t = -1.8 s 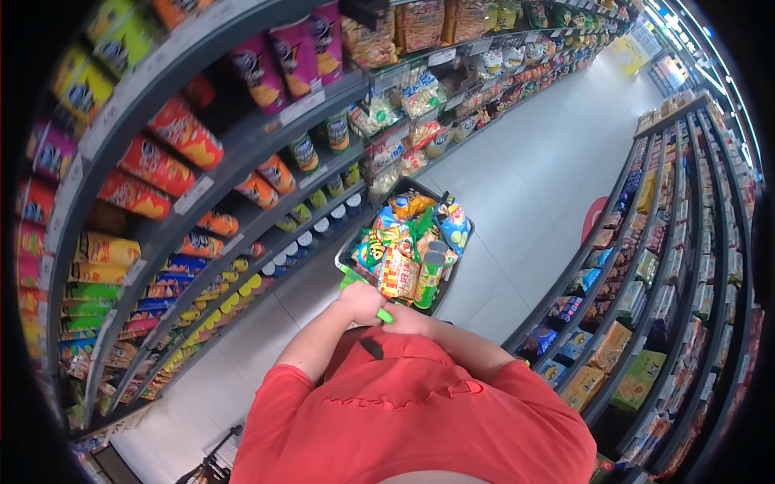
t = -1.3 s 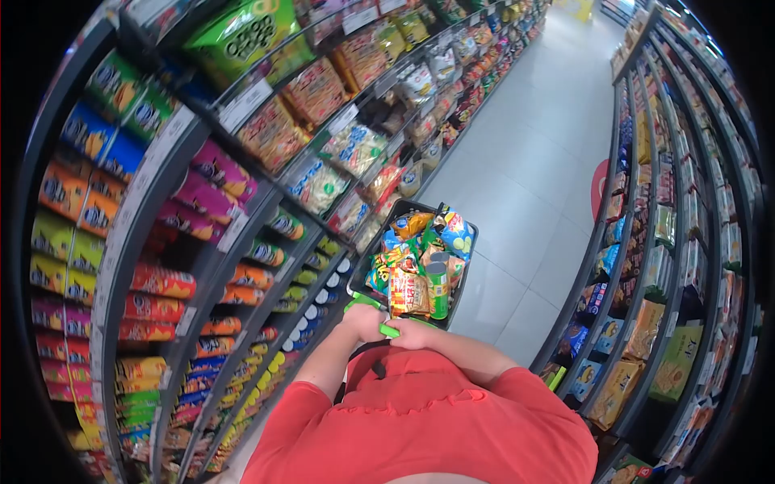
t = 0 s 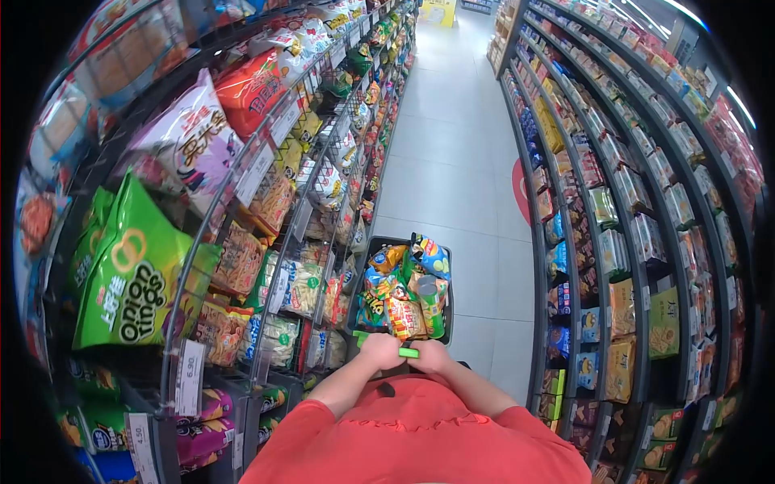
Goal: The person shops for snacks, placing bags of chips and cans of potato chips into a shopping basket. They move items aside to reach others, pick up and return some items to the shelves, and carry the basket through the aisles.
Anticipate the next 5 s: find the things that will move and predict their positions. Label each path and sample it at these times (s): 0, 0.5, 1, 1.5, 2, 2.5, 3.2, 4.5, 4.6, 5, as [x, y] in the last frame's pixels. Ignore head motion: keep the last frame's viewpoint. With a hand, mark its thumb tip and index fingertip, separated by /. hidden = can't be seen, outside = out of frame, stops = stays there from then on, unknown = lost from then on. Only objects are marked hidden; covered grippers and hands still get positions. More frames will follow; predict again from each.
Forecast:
black wheeled shopping basket with green handle: [404, 293] [422, 247] [413, 219] [395, 188] [402, 167] [418, 139] [422, 114] [427, 89] stops
left hand: [403, 357]/[392, 353] [413, 303]/[400, 301] [407, 272]/[397, 269] [405, 230]/[399, 231] [409, 204]/[402, 205] [417, 170]/[409, 169] [422, 136]/[415, 136] [429, 101]/[422, 104] stops
right hand: [408, 359]/[413, 353] [415, 307]/[417, 302] [415, 276]/[416, 271] [413, 233]/[416, 231] [416, 207]/[418, 206] [424, 171]/[423, 171] [428, 137]/[428, 138] [433, 108]/[433, 112] [433, 109]/[432, 113] [430, 104]/[427, 108]

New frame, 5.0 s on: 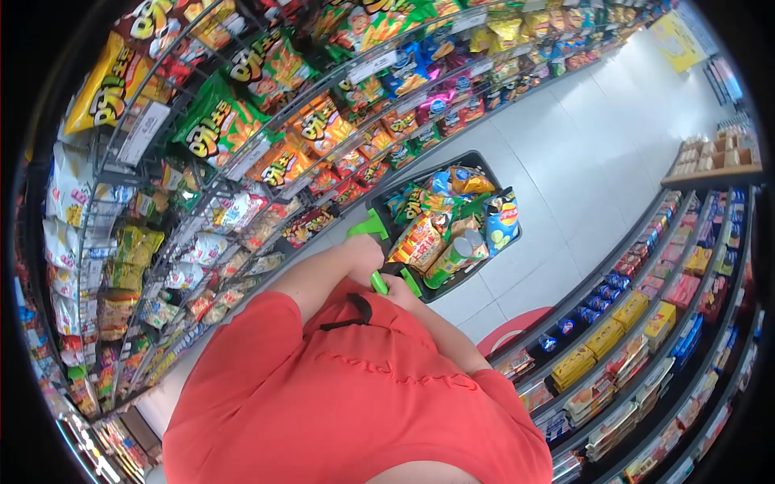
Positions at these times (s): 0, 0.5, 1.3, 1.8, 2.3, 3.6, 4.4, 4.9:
black wheeled shopping basket with green handle: [443, 225] [436, 224] [425, 229] [402, 236] [392, 238] [405, 238] [422, 236] [422, 236]
green bag of potato sticks: [413, 203] [413, 203] [413, 203] [413, 203] [413, 203] [402, 224] [386, 237] [295, 102]
left hand: [371, 284]/[363, 270] [366, 281]/[361, 268] [354, 288]/[355, 271] [326, 303]/[328, 292] [321, 309]/[325, 301] [316, 294]/[316, 288] [380, 265]/[368, 211] [300, 136]/[277, 98]
right hand: [369, 295]/[369, 287] [371, 295]/[370, 289] [364, 295]/[374, 289] [336, 316]/[346, 312] [333, 315]/[338, 309] [404, 248]/[427, 231] [395, 267]/[407, 243] [373, 220]/[391, 184]

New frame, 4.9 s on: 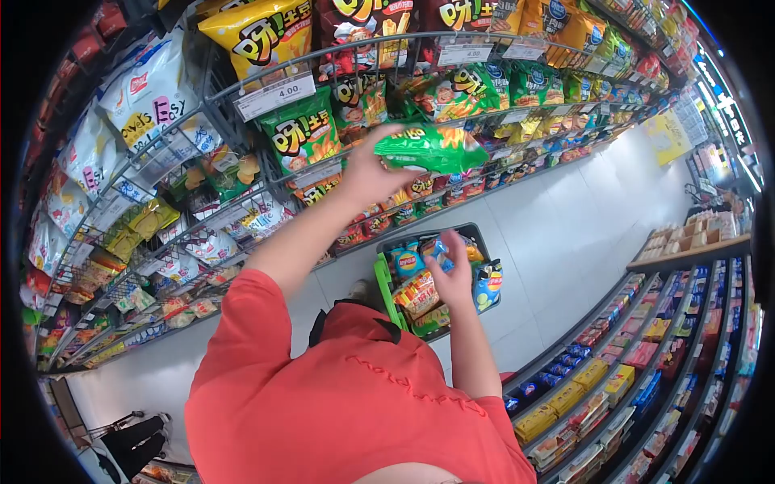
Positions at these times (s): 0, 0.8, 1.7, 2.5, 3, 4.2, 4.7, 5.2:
black wheeled shopping basket with green handle: [438, 278] [444, 271] [448, 276] [448, 259] [453, 261] [488, 236] [509, 218] [535, 215]
green bag of potato sticks: [430, 148] [367, 112] [448, 217] [416, 164] [408, 158] stops
left hand: [419, 174]/[410, 137] [371, 124]/[359, 119] [429, 212]/[440, 193] [412, 164]/[395, 155] [426, 205]/[421, 192] [448, 272]/[448, 265] [481, 246]/[478, 243] [508, 229]/[505, 226]
right hand: [428, 258]/[449, 232] [405, 299]/[409, 290] [410, 318]/[412, 312] [416, 311]/[418, 311] [418, 309]/[420, 305] [455, 283]/[458, 282] [486, 258]/[488, 259] [510, 247]/[508, 246]

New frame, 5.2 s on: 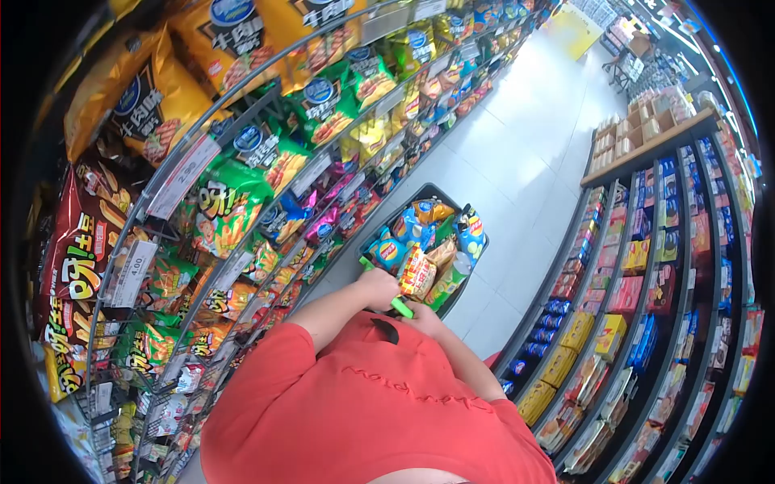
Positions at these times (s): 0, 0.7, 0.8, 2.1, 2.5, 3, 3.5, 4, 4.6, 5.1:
black wheeled shopping basket with green handle: [426, 250] [425, 246] [420, 250] [339, 361] [310, 390] [277, 422] [262, 447] [248, 463] [229, 474] outside
left hand: [387, 303]/[384, 297] [388, 303]/[386, 297] [384, 308]/[383, 302] [303, 431]/[300, 422] [275, 451]/[276, 444] [246, 472]/[245, 464] outside outside outside outside
right hand: [399, 319]/[399, 314] [395, 311]/[403, 305] [390, 315]/[401, 309] [307, 432]/[316, 423] [283, 453]/[289, 444] [254, 471]/[261, 466] outside outside outside outside

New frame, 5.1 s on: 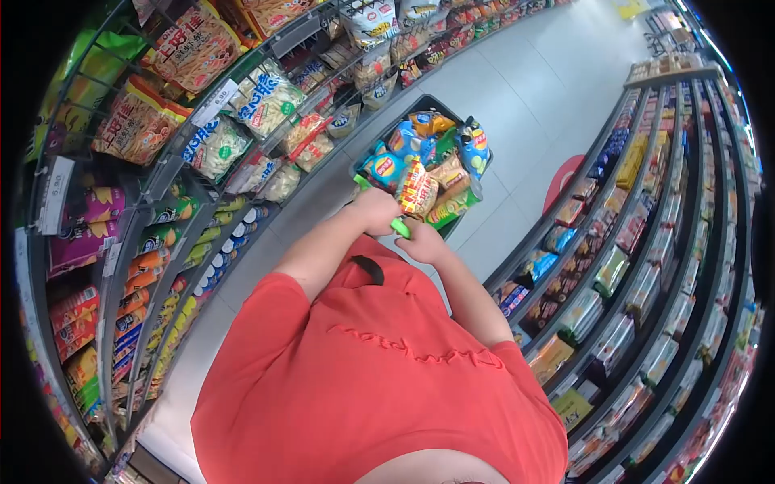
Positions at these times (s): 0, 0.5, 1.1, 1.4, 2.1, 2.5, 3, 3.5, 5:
black wheeled shopping basket with green handle: [423, 167] [393, 203] [390, 203] [390, 203] [390, 203] [390, 203] [390, 203] [390, 203] [423, 170]
orange and red shrimp cracker bag: [417, 189] [382, 237] [385, 241] [396, 227] [195, 142] [155, 134] [151, 139] [145, 145] [142, 137]
left hand: [388, 229]/[384, 221] [351, 290]/[343, 279] [387, 246]/[367, 232] [394, 241]/[379, 224] [165, 225]/[138, 191] [121, 205]/[93, 173] [141, 196]/[109, 169] [144, 187]/[114, 158] [386, 234]/[388, 218]
right hand: [399, 239]/[402, 229] [400, 252]/[406, 247] [397, 242]/[392, 241] [402, 234]/[384, 235] [226, 190]/[212, 146] [158, 145]/[156, 146] [152, 158]/[158, 111] [181, 183]/[175, 139] [395, 246]/[405, 240]

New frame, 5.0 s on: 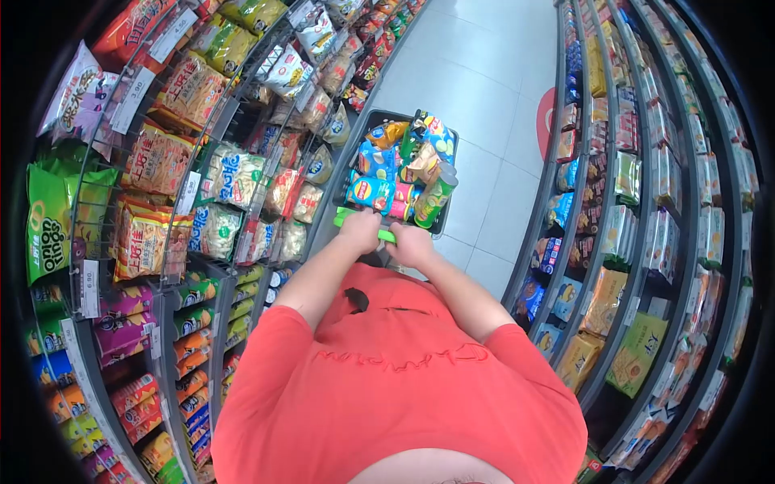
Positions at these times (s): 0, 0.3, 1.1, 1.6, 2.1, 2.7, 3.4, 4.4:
black wheeled shopping basket with green handle: [400, 172] [402, 171] [414, 102] [431, 71] [442, 50] [446, 28] [448, 7] outside
left hand: [377, 238]/[373, 224] [376, 226]/[369, 221] [401, 121]/[397, 124] [424, 66]/[417, 69] [447, 38]/[436, 40] [447, 11]/[441, 13] outside outside
right hand: [388, 245]/[395, 236] [389, 236]/[395, 229] [414, 129]/[421, 126] [434, 74]/[439, 74] [453, 43]/[456, 44] [456, 17]/[459, 18] outside outside

